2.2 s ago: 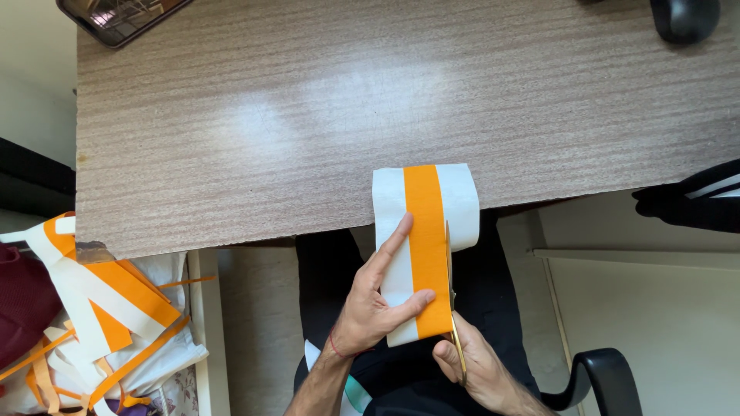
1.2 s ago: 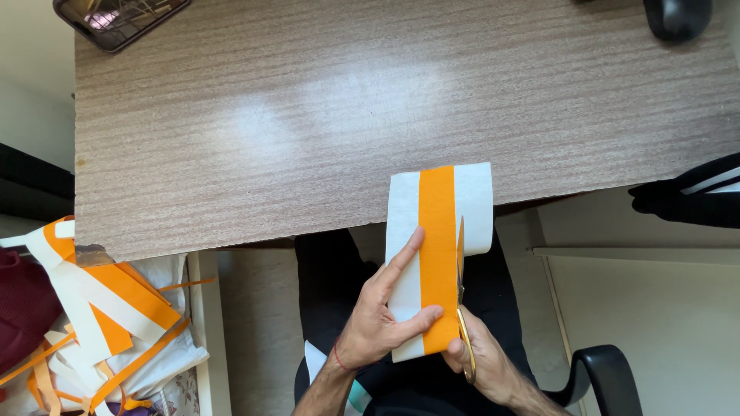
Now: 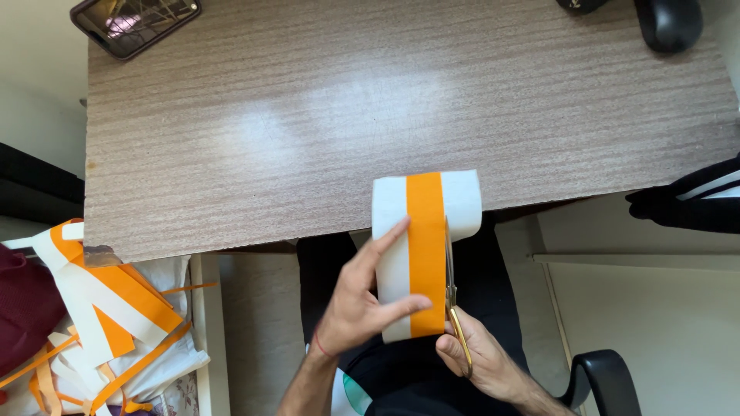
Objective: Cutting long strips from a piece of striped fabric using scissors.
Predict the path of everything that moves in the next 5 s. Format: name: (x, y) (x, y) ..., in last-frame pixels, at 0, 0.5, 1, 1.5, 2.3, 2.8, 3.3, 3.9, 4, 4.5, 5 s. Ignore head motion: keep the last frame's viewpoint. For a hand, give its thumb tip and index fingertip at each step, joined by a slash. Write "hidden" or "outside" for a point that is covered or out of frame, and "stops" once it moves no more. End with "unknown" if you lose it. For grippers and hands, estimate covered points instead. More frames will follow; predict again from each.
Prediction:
gold-handled scissors: (451, 298) (439, 198) (410, 66) (407, 81) (409, 75) (407, 72) (411, 53) (412, 57) (415, 57) (429, 160) (445, 142)
orange and white fabric strip: (414, 243) (401, 178) (375, 108) (374, 120) (374, 116) (374, 117) (377, 128) (350, 129) (346, 128) (324, 134) (149, 327)
left hand: (427, 305)/(402, 221) (411, 150)/(386, 66) outside (368, 3)/outside (373, 19)/outside (373, 27)/outside (382, 41)/outside (343, 18)/outside (329, 16)/outside outside outside
right hand: (437, 340)/(423, 331) (431, 248)/(420, 250) (396, 113)/(394, 130) (389, 127)/(379, 135) (396, 122)/(383, 128) (394, 117)/(378, 123) (399, 98)/(385, 112) (394, 100)/(402, 114) (403, 101)/(405, 115) (390, 185)/(394, 137) (408, 179)/(399, 150)

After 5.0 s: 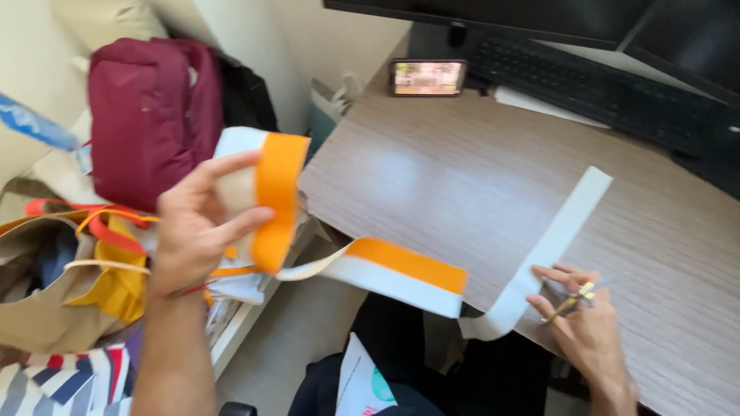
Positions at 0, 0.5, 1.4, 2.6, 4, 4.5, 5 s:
gold-handled scissors: (582, 295) (585, 310) (559, 347) outside outside outside outside
orange and white fabric strip: (295, 263) (218, 217) (256, 204) stops
narrow white fabric strip: (538, 263) (538, 263) (538, 263) (318, 312) (198, 314) stops
large orange-striped fabric sheet: hidden hidden hidden outside outside outside (86, 412)
left hand: (272, 213)/(256, 154) (225, 138)/(221, 110) (236, 108)/(227, 88) (285, 337)/(307, 310) outside outside outside
right hand: (531, 299)/(537, 273) (529, 306)/(544, 279) (564, 332)/(542, 303) outside outside unknown

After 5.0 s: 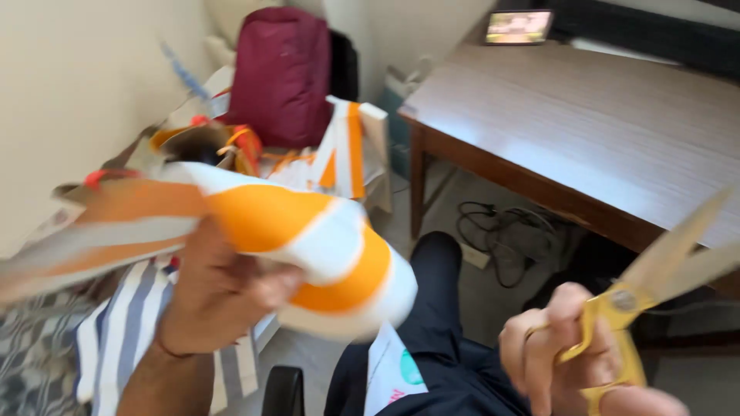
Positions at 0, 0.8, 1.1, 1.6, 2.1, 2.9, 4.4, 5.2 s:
gold-handled scissors: (622, 303) outside outside outside (640, 186) (618, 217) (541, 261) (534, 248)
large orange-striped fabric sheet: (260, 231) (594, 227) (627, 189) (636, 128) (643, 123) (675, 69) (647, 106) (647, 123)
left hand: (289, 268)/(298, 232) (580, 95)/(562, 101) (599, 58)/(588, 59) (643, 16)/(637, 23) (646, 4)/(641, 13) (578, 161)/(585, 136) (539, 172)/(548, 206) (549, 194)/(541, 213)
right hand: (598, 383)/(556, 343) (672, 274)/(725, 280) (734, 255)/outside outside (626, 193)/(659, 166) (573, 222)/(571, 226) (527, 273)/(522, 289) (527, 251)/(511, 273)

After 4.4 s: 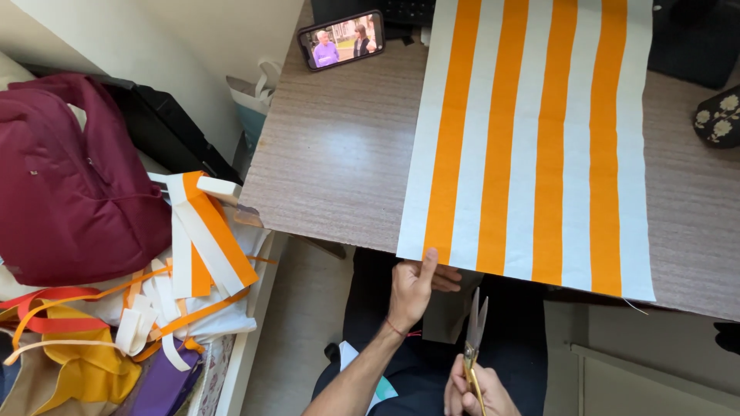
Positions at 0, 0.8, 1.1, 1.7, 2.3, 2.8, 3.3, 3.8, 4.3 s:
gold-handled scissors: (471, 352) (459, 344) (467, 340) (468, 341) (470, 348) stops
large orange-striped fabric sheet: (530, 133) (535, 158) (535, 169) (533, 182) (534, 186) (535, 189) (531, 196) (529, 195) (526, 200)
left hand: (435, 253)/(458, 279) (454, 279)/(453, 297) (462, 288)/(462, 301) (462, 291)/(462, 303) (463, 294)/(463, 308) (465, 304)/(461, 325) (459, 315)/(458, 322) (457, 316)/(457, 321) (458, 330)/(451, 335)
right hand: (460, 394)/(461, 389) (451, 374)/(443, 379) (460, 370)/(454, 376) (461, 374)/(458, 381) (457, 384)/(463, 391) (464, 385)/(465, 390) (457, 387)/(462, 393) (451, 384)/(461, 395) (461, 389)/(460, 395)

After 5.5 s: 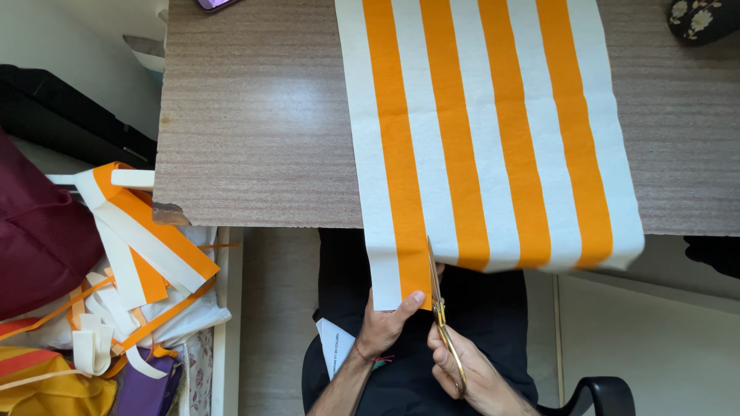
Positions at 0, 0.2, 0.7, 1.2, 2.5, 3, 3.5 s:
gold-handled scissors: (439, 307) (444, 301) (440, 300) (440, 300) (439, 296) stops
large orange-striped fabric sheet: (486, 139) (486, 140) (485, 145) (485, 146) (483, 150) (480, 158) (481, 158)
left hand: (423, 294)/(426, 261) (426, 303)/(429, 283) (425, 306)/(426, 283) (425, 308)/(426, 285) (422, 319)/(420, 291) (421, 330)/(423, 301) (419, 332)/(421, 305)
right hand: (433, 347)/(441, 356) (441, 346)/(432, 342) (432, 345)/(412, 317) (428, 342)/(414, 331) (429, 339)/(440, 347) stops

